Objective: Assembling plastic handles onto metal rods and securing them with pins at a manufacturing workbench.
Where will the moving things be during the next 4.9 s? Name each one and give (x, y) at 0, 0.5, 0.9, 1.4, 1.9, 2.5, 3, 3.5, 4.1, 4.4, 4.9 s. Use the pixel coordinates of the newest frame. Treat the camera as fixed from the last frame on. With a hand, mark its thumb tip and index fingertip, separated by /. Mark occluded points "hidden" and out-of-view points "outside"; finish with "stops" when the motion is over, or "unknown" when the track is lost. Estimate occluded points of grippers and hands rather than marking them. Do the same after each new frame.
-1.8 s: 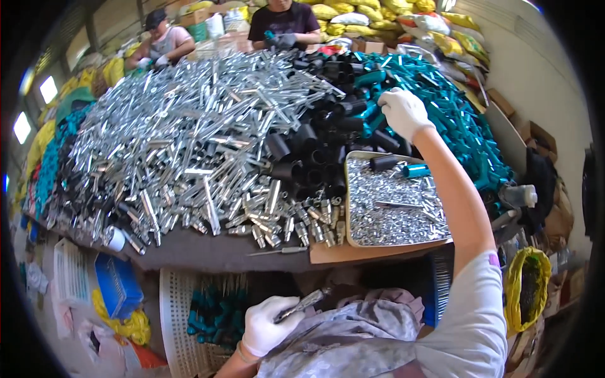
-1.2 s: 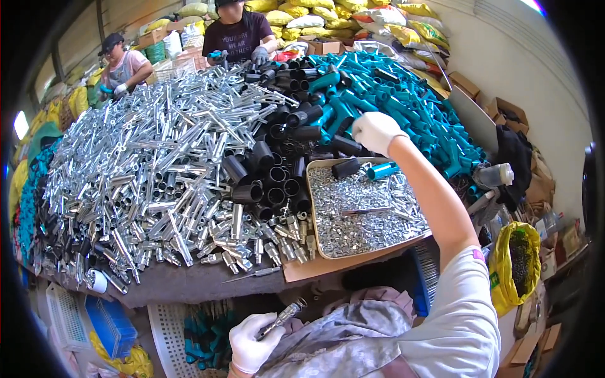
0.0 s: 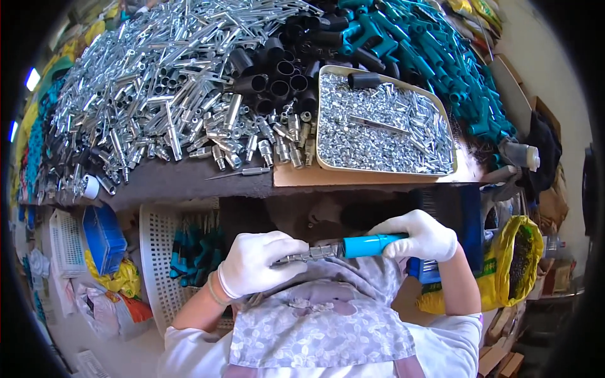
metal rod mechanism: (310, 254) (299, 269) (321, 263) (346, 255) (329, 247) hidden hidden hidden (334, 244) (333, 242) hidden
teal slotted plastic tube: (372, 246) (328, 264) (324, 269) (341, 255) (327, 248) (306, 255) (321, 260) (321, 257) (333, 244) (334, 241) (321, 249)
left hand: (303, 267)/(301, 249) (315, 281)/(318, 252) (332, 291)/(338, 255) (337, 273)/(342, 243) (321, 266)/(321, 236) (317, 266)/(317, 240) (320, 272)/(322, 250) (320, 269)/(329, 245) (321, 265)/(327, 231) (315, 256)/(326, 223) (312, 259)/(328, 215)
right hand: (382, 260)/(371, 237) (339, 272)/(333, 246) (338, 274)/(330, 241) (424, 126)/(423, 124) (384, 197)/(377, 191) (327, 257)/(328, 250) (330, 268)/(337, 252) (328, 262)/(337, 248) (398, 140)/(398, 138) (363, 194)/(358, 190) (328, 247)/(329, 232)

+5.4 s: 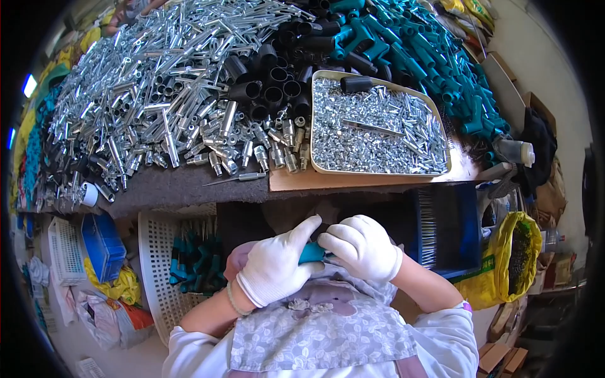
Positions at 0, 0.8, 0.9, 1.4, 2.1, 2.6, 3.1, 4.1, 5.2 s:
metal rod mechanism: hidden (318, 227) (310, 218) (289, 264) (312, 218) (280, 263) (284, 268) (290, 278) hidden
teal slotted plastic tube: (313, 252) (320, 226) (315, 217) (309, 210) (320, 211) (294, 205) (314, 216) (317, 235) (346, 242)
black plastic sleeve: (355, 85) (355, 85) (355, 85) (355, 85) (355, 85) (358, 85) (355, 163) (359, 202) (338, 244)
left hand: (318, 268)/(317, 218) (310, 250)/(308, 222) (306, 242)/(308, 216) (300, 235)/(302, 208) (310, 243)/(310, 212) (273, 225)/(299, 209) (296, 232)/(308, 212) (312, 250)/(313, 230) (348, 265)/(342, 232)
right hand: (332, 258)/(321, 238) (397, 154)/(393, 154) (383, 173)/(379, 172) (319, 223)/(323, 215) (309, 226)/(314, 200) (364, 88)/(358, 79) (367, 171)/(349, 145) (351, 205)/(353, 176) (443, 136)/(444, 138)

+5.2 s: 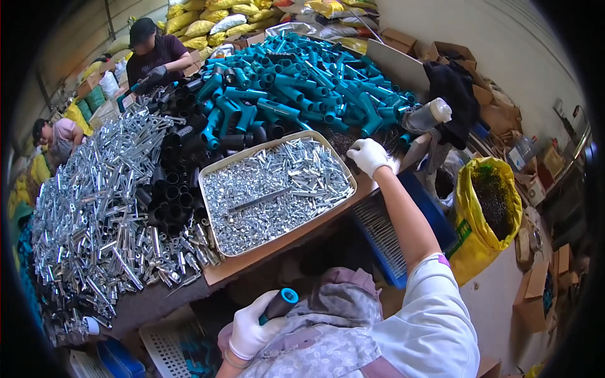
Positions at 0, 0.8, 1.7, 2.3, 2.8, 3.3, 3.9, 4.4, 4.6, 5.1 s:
teal slotted plastic tube: (283, 301) (281, 290) (267, 288) (268, 290) (265, 305) (259, 307) (244, 326) (249, 335) (251, 346) (247, 341)
black plastic sleeve: (278, 305) (275, 296) (263, 293) (257, 296) (254, 311) (246, 312) (243, 314) (255, 331) (259, 350) (255, 342)
coil spring: hidden hidden (281, 271) (281, 273) (280, 289) (273, 287) hidden hidden hidden hidden
teal pistol-grip handle: (372, 118) (372, 118) (367, 115) (362, 112) (306, 239) (299, 242) (292, 284) (298, 298) stops
left hand: (291, 320)/(279, 294) (288, 311)/(276, 284) (278, 309)/(258, 280) (277, 314)/(258, 283) (274, 327)/(254, 297) (270, 328)/(249, 296) (268, 330)/(249, 298) (264, 344)/(265, 322) (261, 359)/(272, 337) (261, 354)/(267, 333)
right hand: (349, 152)/(353, 152) (342, 154)/(350, 152) (337, 121)/(337, 110) (357, 119)/(356, 109) (290, 250)/(301, 221) (278, 262)/(294, 222) (283, 293)/(273, 271) (294, 320)/(272, 321) (306, 329)/(280, 341) (298, 325)/(278, 336)

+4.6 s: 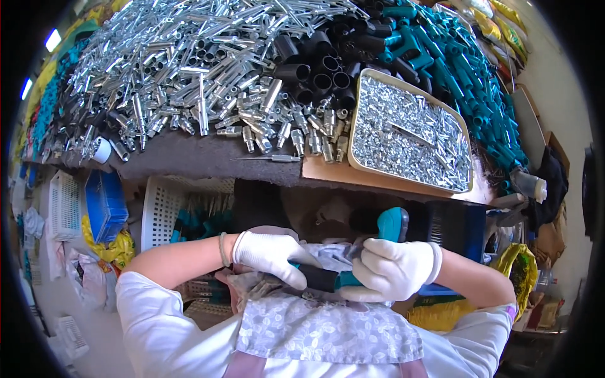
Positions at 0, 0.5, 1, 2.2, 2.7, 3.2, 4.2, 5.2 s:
metal rod mechanism: hidden hidden hidden hidden hidden hidden (323, 199) (339, 238)
teal slotted plastic tube: (297, 267) (296, 259) (285, 267) hidden hidden hidden (330, 225) (361, 245)
black plastic sleeve: (319, 279) (320, 268) (315, 270) (300, 243) (298, 253) (291, 242) (335, 249) hidden
teal pistol-grip handle: (383, 246) (383, 245) (381, 242) (360, 243) (363, 255) (346, 243) (342, 270) (399, 246)
metal nozzle tip: hidden hidden hidden hidden hidden hidden (237, 97) (324, 229)
left hand: (304, 288)/(321, 269) (307, 283)/(320, 262) (308, 283)/(312, 270) (310, 251)/(307, 233) (308, 258)/(306, 241) (294, 246)/(291, 230) (243, 103)/(240, 93) (321, 240)/(333, 219)
right hand: (374, 282)/(347, 281) (370, 273)/(348, 274) (370, 279)/(348, 275) (424, 230)/(401, 216) (425, 218)/(385, 210) (375, 207)/(359, 204) (320, 235)/(313, 208) (341, 254)/(335, 230)

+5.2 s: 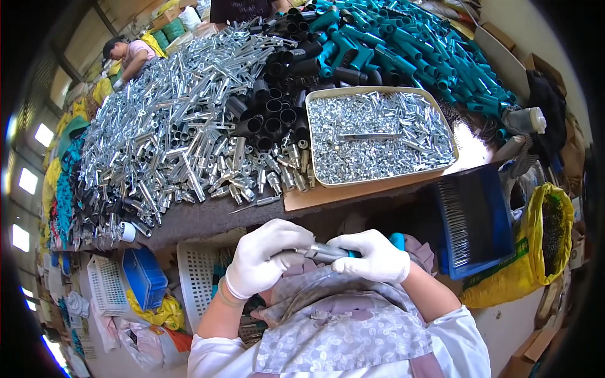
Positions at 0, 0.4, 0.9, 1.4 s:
teal pistol-grip handle: (398, 243) (410, 239) (414, 240) (426, 235)
left hand: (305, 261)/(309, 239) (297, 262)/(310, 254) (308, 271)/(314, 253) (313, 261)/(306, 242)

